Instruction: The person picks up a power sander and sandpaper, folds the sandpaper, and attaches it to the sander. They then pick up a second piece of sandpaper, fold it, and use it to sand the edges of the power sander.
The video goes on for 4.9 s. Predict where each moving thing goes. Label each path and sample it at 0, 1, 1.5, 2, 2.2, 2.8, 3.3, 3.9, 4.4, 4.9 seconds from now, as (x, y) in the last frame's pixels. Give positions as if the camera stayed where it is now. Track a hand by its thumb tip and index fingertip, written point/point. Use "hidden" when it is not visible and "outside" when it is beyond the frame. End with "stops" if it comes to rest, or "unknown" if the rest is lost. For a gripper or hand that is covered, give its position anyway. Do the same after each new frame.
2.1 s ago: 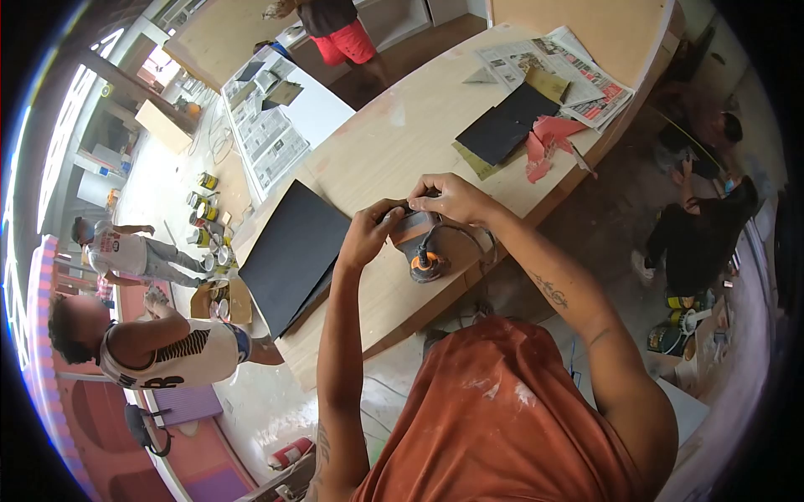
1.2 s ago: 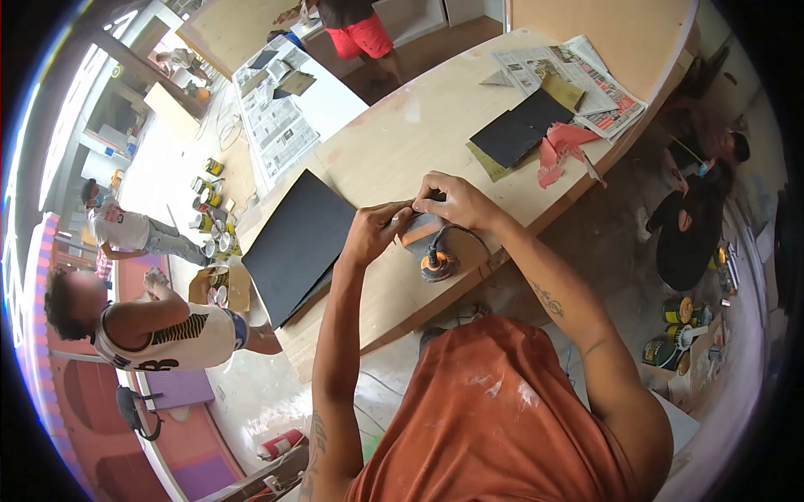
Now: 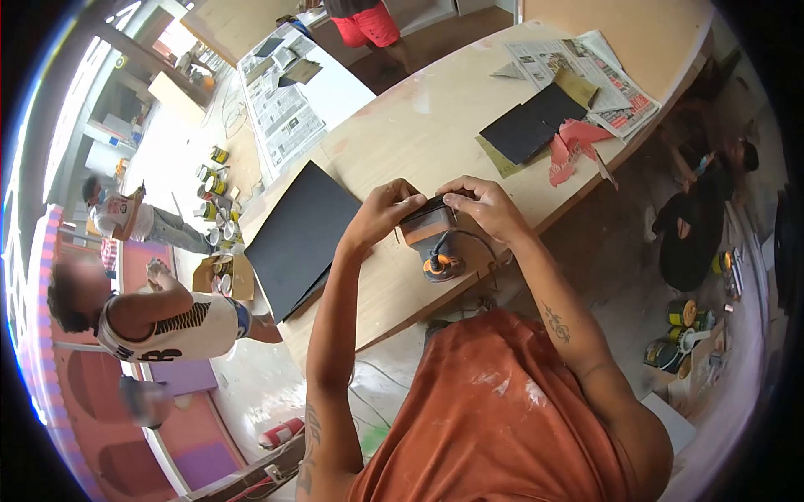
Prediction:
left hand: (423, 200)/(414, 204) (435, 205)/(448, 195) (438, 205)/(447, 196) (439, 205)/(447, 198) (436, 205)/(446, 198) (437, 208)/(448, 196) (425, 207)/(436, 199) (425, 208)/(437, 199) (417, 210)/(423, 216) (414, 206)/(424, 216)
right hand: (449, 200)/(442, 194) (458, 217)/(463, 228) (456, 220)/(462, 236) (460, 219)/(460, 236) (460, 219)/(454, 222) (461, 218)/(456, 225) (456, 217)/(462, 222) (458, 225)/(462, 214) (456, 228)/(432, 203) (458, 215)/(438, 205)

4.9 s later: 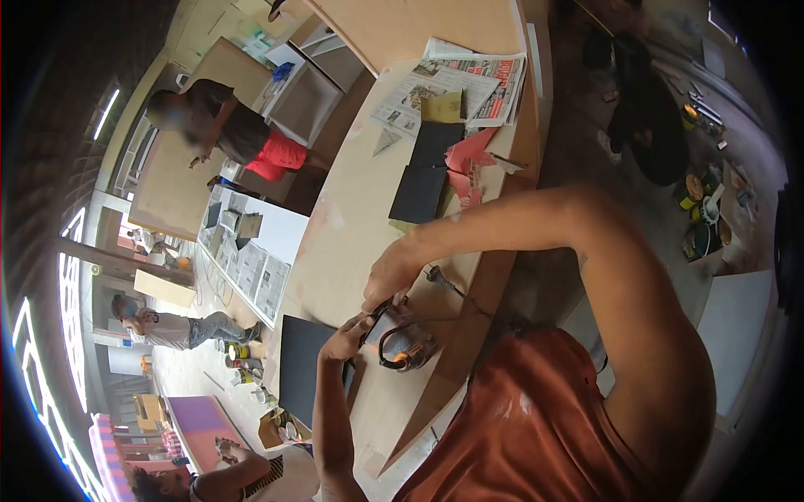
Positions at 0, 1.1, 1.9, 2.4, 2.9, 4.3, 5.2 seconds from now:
orange and grey power sander: (400, 339) (432, 408) (561, 442) (597, 432) (599, 410) (593, 383) (577, 391)
left hand: (368, 315)/(384, 314) (410, 417)/(393, 388) (409, 428)/(399, 414) (414, 413)/(403, 398) (415, 413)/(400, 398) (609, 448)/(616, 435) (582, 466)/(591, 454)
right hand: (399, 306)/(378, 309) (440, 397)/(432, 392) (587, 443)/(574, 438) (602, 436)/(600, 426) (604, 404)/(603, 404) (577, 401)/(573, 387) (556, 403)/(557, 388)

